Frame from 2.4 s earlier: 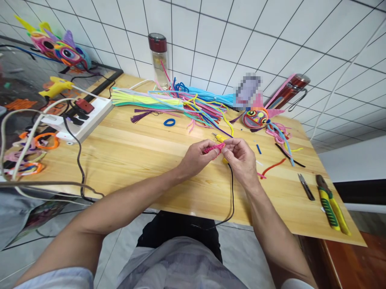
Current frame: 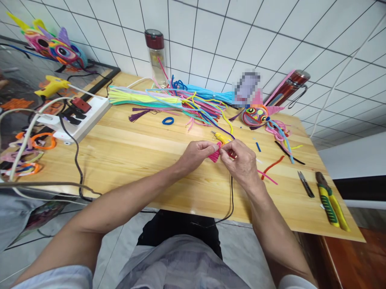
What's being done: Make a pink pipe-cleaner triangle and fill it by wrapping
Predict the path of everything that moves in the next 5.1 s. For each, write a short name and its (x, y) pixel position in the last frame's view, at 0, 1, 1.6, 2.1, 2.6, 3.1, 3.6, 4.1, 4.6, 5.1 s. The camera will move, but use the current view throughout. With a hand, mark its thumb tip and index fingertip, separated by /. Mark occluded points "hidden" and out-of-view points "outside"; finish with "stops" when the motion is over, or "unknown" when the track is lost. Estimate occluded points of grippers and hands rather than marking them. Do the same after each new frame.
pink pipe-cleaner triangle with a long tail: (215, 154) (216, 155) (216, 154) (217, 157) (217, 156) (218, 158) (219, 161) (218, 164) stops
left hand: (224, 146)/(219, 154) (223, 147)/(217, 156) (224, 147)/(217, 155) (224, 147)/(217, 157) (225, 146)/(218, 155) (225, 149)/(218, 157) (228, 153)/(219, 162) (230, 157)/(218, 164) (229, 155)/(218, 160) (229, 156)/(219, 160)
right hand: (223, 149)/(222, 154) (220, 150)/(221, 149) (220, 151)/(221, 149) (221, 152)/(221, 146) (225, 151)/(224, 146) (222, 154)/(225, 155) (224, 158)/(225, 155) stops

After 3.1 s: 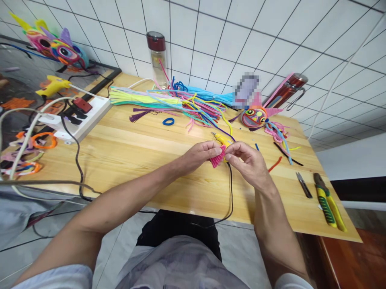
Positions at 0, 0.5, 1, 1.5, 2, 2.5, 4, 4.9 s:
pink pipe-cleaner triangle with a long tail: (218, 159) (219, 162) (218, 165) (218, 164) (217, 165) (216, 168) (218, 152) (220, 153)
left hand: (225, 149)/(218, 158) (228, 154)/(219, 163) (230, 157)/(218, 165) (229, 156)/(218, 160) (229, 156)/(219, 161) (229, 159)/(220, 165) (225, 149)/(218, 149) (225, 152)/(218, 151)
right hand: (222, 155)/(225, 156) (224, 158)/(225, 156) (222, 160)/(224, 158) (223, 158)/(224, 157) (222, 158)/(224, 157) (223, 161)/(224, 161) (224, 150)/(226, 142) (219, 151)/(223, 151)

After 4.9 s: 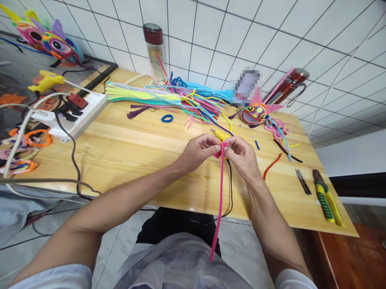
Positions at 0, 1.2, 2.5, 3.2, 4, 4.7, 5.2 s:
left hand: (225, 148)/(218, 148) (220, 142)/(216, 145) (225, 147)/(222, 150) stops
right hand: (219, 148)/(222, 148) (220, 145)/(230, 141) (222, 148)/(226, 150) (220, 146)/(228, 141) (220, 144)/(223, 145) (223, 144)/(223, 143) (221, 146)/(223, 146)

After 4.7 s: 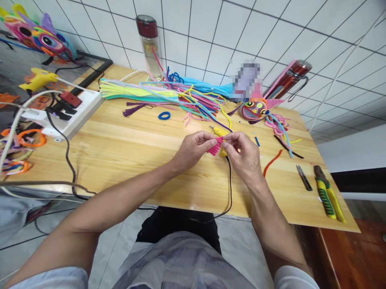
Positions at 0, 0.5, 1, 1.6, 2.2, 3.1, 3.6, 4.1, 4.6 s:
pink pipe-cleaner triangle with a long tail: (216, 146) (217, 146) (213, 145) (212, 144) (209, 142) (216, 139) (217, 140) stops
right hand: (221, 141)/(222, 140) (219, 143)/(222, 143) (217, 144)/(219, 144) (217, 142)/(220, 138) (220, 140)/(217, 139) (217, 140)/(214, 131) (217, 141)/(213, 135) (217, 139)/(215, 135) (215, 140)/(214, 140)

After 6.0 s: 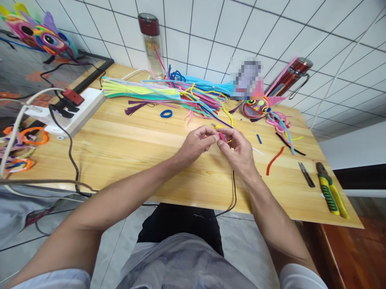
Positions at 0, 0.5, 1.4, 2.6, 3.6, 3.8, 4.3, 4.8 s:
pink pipe-cleaner triangle with a long tail: (221, 137) (221, 138) (220, 137) (207, 139) (210, 137) stops
left hand: (222, 138)/(215, 139) (228, 141)/(219, 139) (226, 137)/(218, 141) (210, 139)/(207, 134) (214, 138)/(212, 137) (215, 137)/(211, 136) (217, 138)/(212, 137) (219, 139)/(211, 137)
right hand: (216, 139)/(216, 132) (219, 137)/(216, 134) (222, 138)/(217, 134) (224, 137)/(220, 135) (224, 136)/(220, 135) (224, 136)/(220, 136) (222, 138)/(217, 137) (221, 138)/(218, 137)

